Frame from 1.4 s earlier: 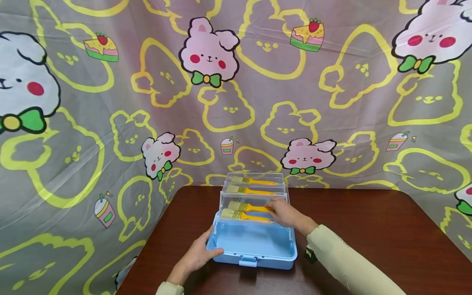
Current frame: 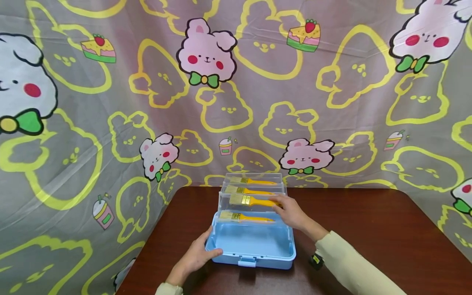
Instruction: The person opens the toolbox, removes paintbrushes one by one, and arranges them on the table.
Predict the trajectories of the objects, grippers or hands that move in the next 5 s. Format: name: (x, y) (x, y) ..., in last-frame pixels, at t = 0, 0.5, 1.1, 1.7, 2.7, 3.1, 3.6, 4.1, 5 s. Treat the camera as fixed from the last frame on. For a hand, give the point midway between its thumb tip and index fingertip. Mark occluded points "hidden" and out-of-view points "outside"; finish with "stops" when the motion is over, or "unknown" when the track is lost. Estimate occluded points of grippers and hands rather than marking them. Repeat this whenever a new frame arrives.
yellow-handled paintbrush: (254, 202) (271, 192) (309, 193) (319, 205) (322, 215) (324, 218) (324, 219) (322, 222) (316, 215)
right hand: (269, 203) (288, 204) (325, 209) (336, 217) (332, 233) (330, 241) (327, 249) (322, 255) (317, 245)

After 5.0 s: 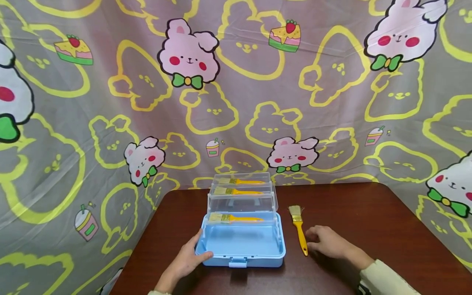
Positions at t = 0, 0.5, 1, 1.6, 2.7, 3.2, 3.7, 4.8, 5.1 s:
right hand: (305, 242) (292, 221) (276, 215) (259, 215) (256, 219) (255, 217) (255, 218) (252, 216) (251, 216)

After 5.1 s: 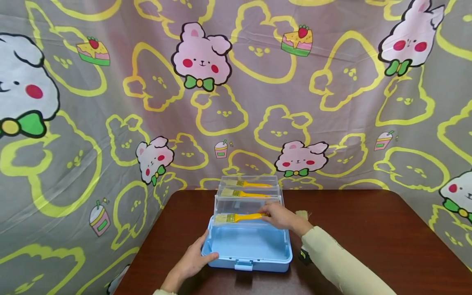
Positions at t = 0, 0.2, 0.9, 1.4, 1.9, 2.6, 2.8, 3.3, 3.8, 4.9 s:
yellow-handled paintbrush: (240, 217) (240, 218) (240, 216) (245, 215) (252, 212) (270, 209) (277, 209) (297, 204) (317, 206) (338, 215)
right hand: (258, 218) (258, 219) (258, 216) (263, 214) (273, 211) (294, 211) (302, 213) (323, 211) (342, 212) (364, 223)

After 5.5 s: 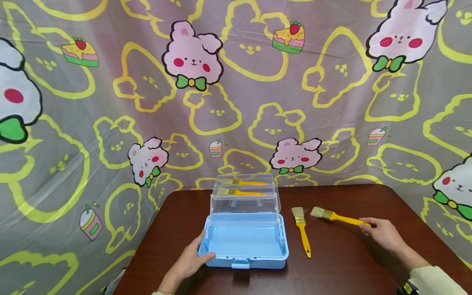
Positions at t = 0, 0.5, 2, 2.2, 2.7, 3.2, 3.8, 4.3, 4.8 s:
yellow-handled paintbrush: (336, 217) (333, 220) (324, 226) (322, 227) (319, 235) (318, 236) (322, 247) stops
right hand: (361, 224) (354, 234) (338, 250) (336, 251) (330, 251) (326, 251) (322, 234) (294, 206) (274, 196)

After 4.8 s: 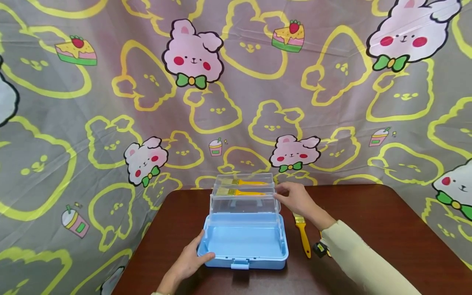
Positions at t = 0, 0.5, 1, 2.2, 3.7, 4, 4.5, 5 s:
right hand: (274, 194) (267, 190) (261, 190) (259, 193) (256, 195) (255, 196) (255, 194) (251, 192)

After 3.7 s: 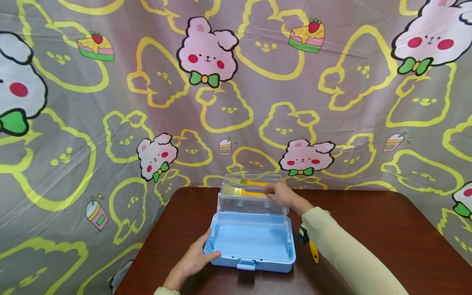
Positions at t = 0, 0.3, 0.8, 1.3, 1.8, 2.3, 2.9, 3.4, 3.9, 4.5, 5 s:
yellow-handled paintbrush: (246, 193) (245, 192) (245, 193) (244, 192) (243, 193) (248, 189) (266, 187) (296, 193) (324, 199) (348, 210) (361, 219)
right hand: (265, 195) (264, 196) (263, 194) (259, 193) (256, 194) (261, 190) (283, 191) (315, 198) (346, 207) (371, 219) (381, 227)

